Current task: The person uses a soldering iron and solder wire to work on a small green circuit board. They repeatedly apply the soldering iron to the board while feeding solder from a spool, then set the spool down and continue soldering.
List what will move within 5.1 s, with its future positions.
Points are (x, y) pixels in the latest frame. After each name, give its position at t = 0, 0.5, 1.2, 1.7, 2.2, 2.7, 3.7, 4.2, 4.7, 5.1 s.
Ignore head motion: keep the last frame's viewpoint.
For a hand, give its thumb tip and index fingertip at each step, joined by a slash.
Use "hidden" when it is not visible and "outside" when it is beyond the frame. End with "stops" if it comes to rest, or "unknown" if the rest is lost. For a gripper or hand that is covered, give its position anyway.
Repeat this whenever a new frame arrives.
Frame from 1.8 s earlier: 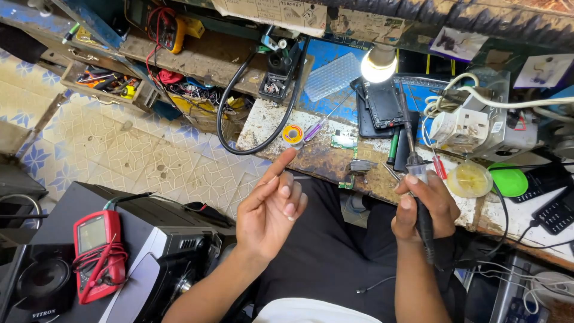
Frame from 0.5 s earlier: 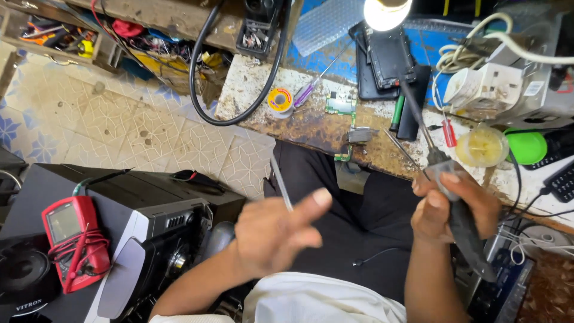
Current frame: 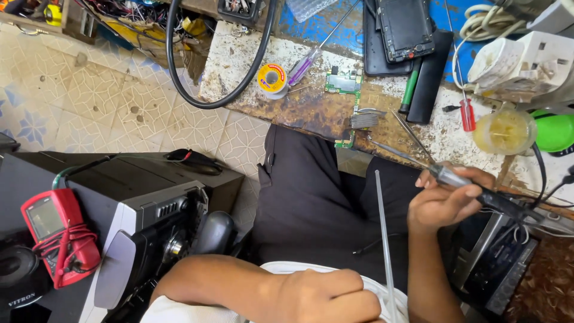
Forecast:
soldering iron with black taped handle: (457, 182) (445, 176) (440, 174) (450, 174) (449, 173) (434, 173) (459, 178) (444, 161) (436, 157) (435, 160)
long thin translucent stick: (386, 247) (365, 240) (366, 231) (263, 113) (269, 105) (359, 227) (357, 208) (356, 202) (357, 202) (354, 198)
left hand: (371, 316)/outside outside (385, 263)/(372, 243) (271, 123)/(279, 116) (258, 105)/(268, 99) (363, 223)/(364, 216) (361, 212)/(365, 205) (358, 201)/(361, 194) (358, 200)/(361, 193) (352, 196)/(358, 189)
right hand: (474, 190)/(461, 176) (462, 184)/(450, 173) (458, 182)/(447, 170) (469, 181)/(453, 170) (469, 180)/(452, 169) (451, 176)/(442, 169) (457, 183)/(463, 173) (453, 167)/(459, 154) (437, 162)/(447, 149) (440, 165)/(449, 152)

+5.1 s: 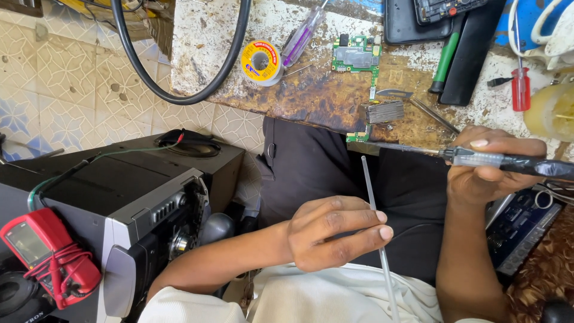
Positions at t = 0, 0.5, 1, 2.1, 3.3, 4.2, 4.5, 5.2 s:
soldering iron with black taped handle: (475, 159) (478, 160) (479, 162) (479, 162) (479, 166) (487, 161) (479, 159) (484, 158)
long thin translucent stick: (380, 240) (379, 234) (379, 229) (369, 211) (366, 203) (367, 208) (367, 217) (240, 113)
left hand: (376, 235)/(385, 230) (378, 230)/(382, 224) (377, 224)/(382, 219) (370, 206)/(375, 200) (366, 199)/(374, 193) (368, 204)/(372, 199) (368, 208)/(372, 202) (239, 131)/(250, 114)
right hand: (483, 169)/(494, 147) (486, 173)/(494, 148) (487, 175)/(495, 151) (491, 175)/(490, 152) (497, 177)/(488, 158) (509, 174)/(499, 156) (490, 175)/(492, 149) (500, 162)/(487, 148)

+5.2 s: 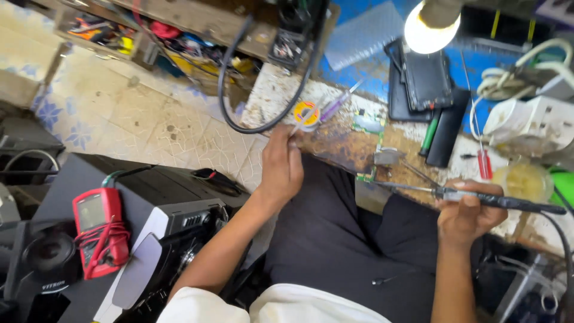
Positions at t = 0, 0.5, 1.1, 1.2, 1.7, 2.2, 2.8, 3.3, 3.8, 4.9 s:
solder wire spool with yellow label: (306, 115) (307, 112) (300, 125) (306, 142) (324, 170) (330, 174) (318, 169) (326, 170) (324, 168) (336, 175)
long thin translucent stick: (294, 132) (289, 133) (283, 134) (288, 144) (307, 172) (312, 175) (302, 176) (311, 165) (314, 155) (332, 163)
left hand: (291, 143)/(299, 134) (315, 133)/(300, 100) (311, 139)/(291, 131) (316, 157)/(300, 139) (344, 176)/(341, 171) (346, 182)/(342, 181) (343, 179)/(332, 174) (343, 192)/(342, 182) (337, 190)/(343, 182) (350, 192)/(352, 191)
right hand: (469, 196)/(462, 190) (469, 185)/(459, 179) (471, 184)/(462, 178) (471, 186)/(461, 180) (469, 191)/(460, 185) (469, 195)/(459, 187) (468, 193)/(457, 185) (467, 193)/(457, 187) (465, 193)/(453, 187) (458, 194)/(456, 191)

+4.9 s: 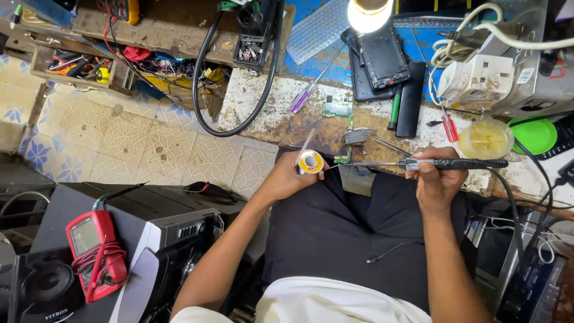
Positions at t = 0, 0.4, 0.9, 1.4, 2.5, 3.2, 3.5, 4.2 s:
solder wire spool with yellow label: (310, 162) (314, 162) (314, 162) (315, 162) (317, 164) (324, 167) stops
long thin translucent stick: (302, 151) (307, 150) (309, 150) (309, 151) (313, 153) (322, 162) stops

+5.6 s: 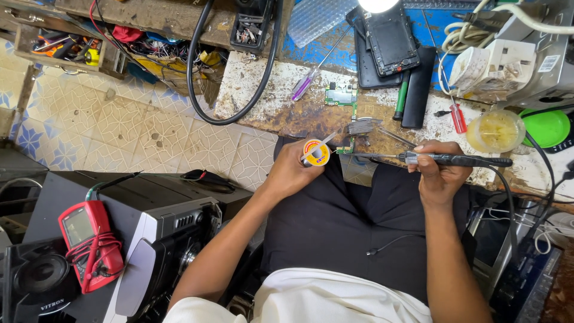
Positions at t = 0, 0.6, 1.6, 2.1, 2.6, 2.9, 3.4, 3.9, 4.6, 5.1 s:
soldering iron with black taped handle: (422, 159) (423, 160) (570, 182) outside (450, 191) (463, 174) (463, 163) (445, 163) stops
solder wire spool with yellow label: (316, 153) (306, 146) (283, 111) stops
long thin translucent stick: (314, 150) (301, 140) (275, 118) (265, 134) (251, 175) (267, 179) (261, 149) (269, 153) (278, 162) (271, 162)
left hand: (319, 166)/(320, 164) (323, 151)/(322, 148) (295, 122)/(277, 93) (256, 127)/(251, 109) (248, 173)/(279, 161) (279, 177)/(309, 174) (268, 142)/(287, 146) (287, 150)/(301, 160) (286, 163)/(303, 157) (295, 161)/(311, 160)
right hand: (422, 155)/(422, 151) (424, 155)/(423, 151) (564, 199)/outside (566, 144)/outside (439, 201)/(456, 187) (472, 181)/(469, 163) (479, 168)/(466, 153) (454, 161)/(449, 158) (450, 156)/(443, 158) (450, 155)/(442, 159)

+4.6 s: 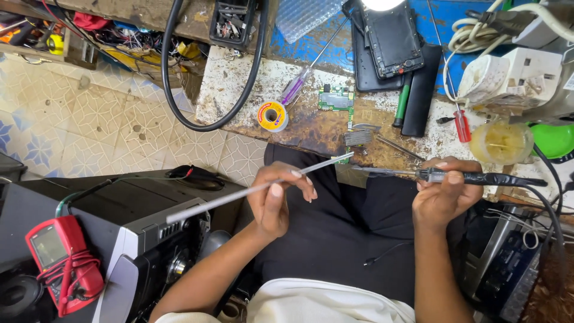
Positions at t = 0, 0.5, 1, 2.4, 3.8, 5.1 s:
soldering iron with black taped handle: (441, 177) (443, 176) (434, 186) (420, 187) (425, 188) (430, 188)
long thin translucent stick: (267, 185) (260, 187) (355, 238) (348, 218) (347, 207) (344, 205)
left hand: (277, 187)/(295, 178) (286, 187)/(304, 183) (352, 211)/(355, 205) (354, 206)/(355, 195) (350, 198)/(353, 189) (340, 194)/(351, 191)
right hand: (453, 173)/(444, 172) (452, 171)/(443, 172) (451, 188)/(446, 179) (431, 196)/(432, 184) (440, 196)/(436, 188) (444, 194)/(436, 186)

